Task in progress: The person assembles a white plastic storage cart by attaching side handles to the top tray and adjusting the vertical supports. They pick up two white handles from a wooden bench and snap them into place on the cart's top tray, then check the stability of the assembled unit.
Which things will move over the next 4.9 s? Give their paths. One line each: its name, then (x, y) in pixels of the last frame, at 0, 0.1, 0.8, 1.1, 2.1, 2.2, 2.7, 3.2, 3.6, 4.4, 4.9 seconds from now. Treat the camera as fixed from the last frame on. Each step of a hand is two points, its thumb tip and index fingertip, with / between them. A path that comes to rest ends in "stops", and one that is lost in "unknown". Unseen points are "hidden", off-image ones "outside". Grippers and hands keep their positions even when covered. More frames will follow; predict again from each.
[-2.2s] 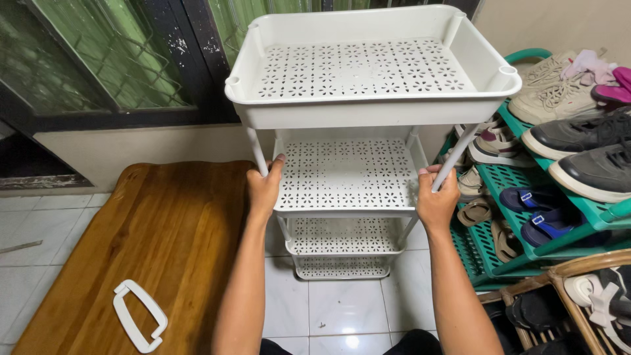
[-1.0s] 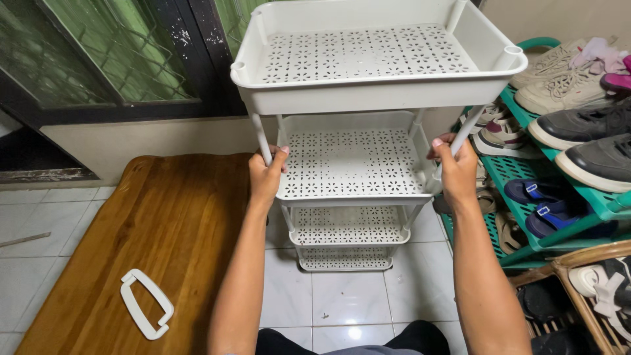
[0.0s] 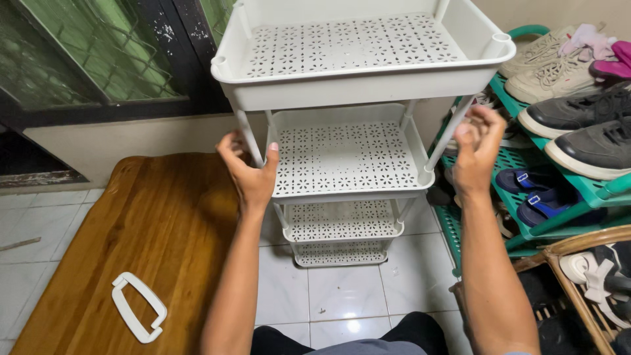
white plastic storage cart: (347, 150) (347, 150) (347, 140) (347, 142) (352, 135) (351, 135) (348, 139) (347, 145) (347, 147) (338, 171) (338, 171)
left hand: (275, 147)/(239, 133) (275, 141)/(223, 122) (298, 101)/(263, 60) (300, 99)/(264, 59) (252, 55)/(262, 14) (253, 58)/(261, 16) (235, 30)/(232, 5) (272, 147)/(277, 148) (271, 153)/(275, 153) (237, 211)/(224, 195) (176, 285)/(161, 273)
right hand: (461, 126)/(479, 107) (492, 112)/(520, 94) (430, 87)/(486, 48) (437, 88)/(486, 54) (525, 43)/(504, 34) (526, 43)/(506, 34) (503, 52)/(492, 30) (448, 137)/(436, 133) (449, 137)/(438, 135) (292, 213)/(295, 205) (205, 268)/(205, 254)

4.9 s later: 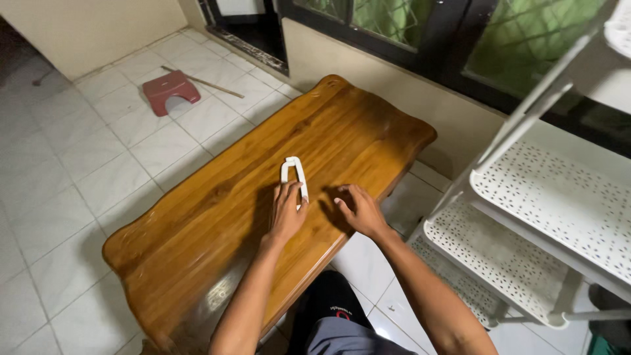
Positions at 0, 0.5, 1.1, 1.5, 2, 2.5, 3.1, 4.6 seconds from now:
white plastic storage cart: (552, 202) (552, 202) (552, 202) (552, 202) (552, 202) (552, 202) (552, 202) (546, 174)
white plastic handle: (302, 177) (303, 178) (299, 172) (284, 184) (281, 192) (293, 184) (320, 177) outside
white plastic handle: (284, 176) (268, 185) (254, 191) (239, 196) (240, 204) stops
left hand: (306, 198)/(301, 181) (289, 214)/(285, 202) (275, 219)/(274, 211) (269, 219)/(264, 210) (277, 193)/(265, 182) (278, 178)/(274, 175) (288, 180)/(288, 167) (482, 77)/(494, 71)
right hand: (338, 200)/(342, 189) (305, 205)/(306, 193) (310, 197)/(311, 184) (299, 199)/(296, 197) (301, 207)/(294, 203) (316, 208)/(319, 190) (352, 190)/(351, 182) outside

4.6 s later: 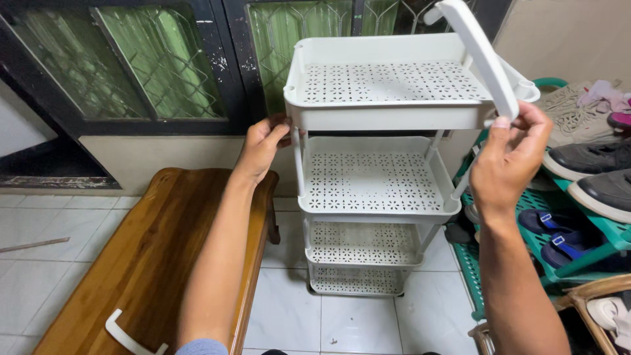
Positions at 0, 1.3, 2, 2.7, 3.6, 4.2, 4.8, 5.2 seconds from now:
white plastic handle: (483, 54) (527, 87) (471, 141) (525, 97) (556, 107) (564, 101) (568, 68) (446, 51)
left hand: (287, 125)/(296, 117) (301, 113)/(301, 110) (293, 94)/(280, 73) (332, 126)/(305, 101) (350, 128)/(310, 106) (371, 135)/(317, 109) (297, 100)/(271, 81) (345, 67)/(350, 52)
right hand: (503, 118)/(515, 107) (483, 99)/(472, 124) (434, 122)/(439, 150) (452, 105)/(446, 99) (484, 107)/(464, 121) (493, 104)/(481, 119) (555, 87)/(550, 97) (489, 68)/(495, 62)

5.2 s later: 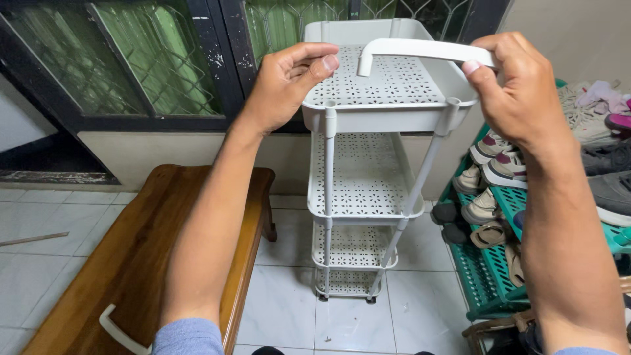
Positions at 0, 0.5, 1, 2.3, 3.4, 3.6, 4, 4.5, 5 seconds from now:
white plastic handle: (429, 48) (395, 62) (389, 73) (390, 81) stops
left hand: (331, 67)/(336, 52) (334, 82)/(338, 76) (323, 95)/(325, 86) (324, 110)/(328, 79) (327, 109)/(330, 78) (328, 110)/(331, 78) (331, 118)/(332, 77) stops
right hand: (470, 64)/(476, 58) (428, 72)/(431, 58) (437, 74)/(427, 67) (445, 93)/(448, 75) (447, 119)/(459, 73) (447, 119)/(459, 75) (445, 119)/(462, 80) (446, 116)/(462, 82) (444, 113)/(461, 82)

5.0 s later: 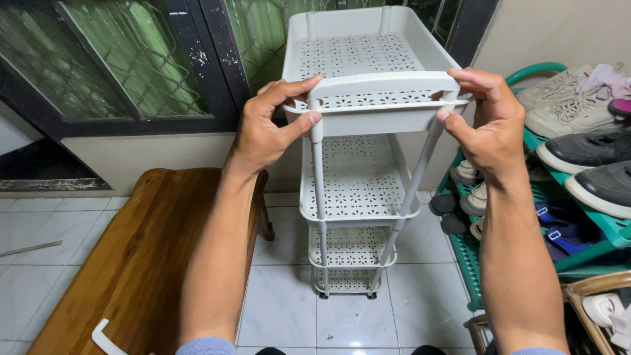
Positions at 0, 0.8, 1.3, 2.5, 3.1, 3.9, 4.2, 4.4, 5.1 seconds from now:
white plastic handle: (384, 81) (383, 84) (381, 80) (479, 80) (476, 83) (514, 43) (504, 33) (504, 34) (509, 32)
left hand: (317, 120)/(316, 80) (314, 127)/(287, 81) (304, 185)/(289, 174) (356, 225)/(327, 209) (296, 154)/(279, 129) (297, 181)/(274, 164) (304, 201)/(279, 187) (307, 201)/(281, 188) (298, 180)/(299, 163)
right hand: (437, 112)/(454, 78) (448, 118)/(474, 71) (387, 217)/(424, 198) (430, 193)/(436, 174) (393, 228)/(425, 211) (424, 206)/(434, 180) (431, 190)/(431, 172) (432, 189)/(433, 171) (377, 214)/(421, 210)

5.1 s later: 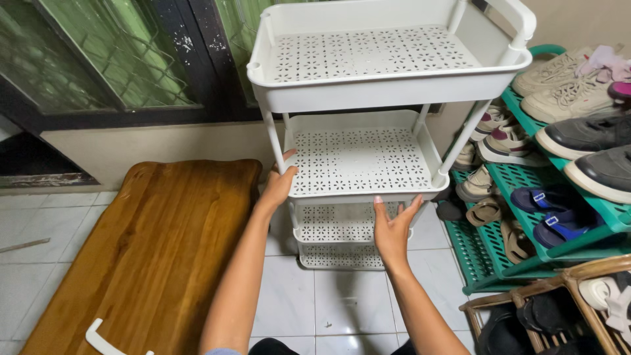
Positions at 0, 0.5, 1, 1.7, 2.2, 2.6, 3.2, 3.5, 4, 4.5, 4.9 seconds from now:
white plastic storage cart: (363, 151) (359, 159) (359, 157) (362, 156) (355, 160) (357, 160) (354, 160) (354, 162) (353, 160) (353, 165) (352, 159)
white plastic handle: (513, 8) (492, 5) hidden hidden hidden hidden hidden hidden hidden hidden hidden
white plastic handle: (107, 348) (107, 348) (107, 348) (107, 348) (107, 348) (107, 348) (107, 348) (107, 348) (107, 348) outside outside
left hand: (296, 170)/(296, 152) (328, 204)/(312, 186) (311, 206)/(307, 196) (300, 173)/(301, 167) (315, 194)/(311, 191) (331, 209)/(321, 206) (325, 208)/(318, 203) (325, 208)/(317, 202) (280, 227)/(266, 208) (139, 325)/(103, 335) (123, 342)/(88, 354)
right hand: (377, 202)/(422, 197) (400, 178)/(423, 158) (416, 162)/(422, 146) (347, 216)/(369, 215) (380, 215)/(399, 214) (396, 208)/(400, 182) (393, 208)/(400, 188) (393, 209)/(403, 195) stops

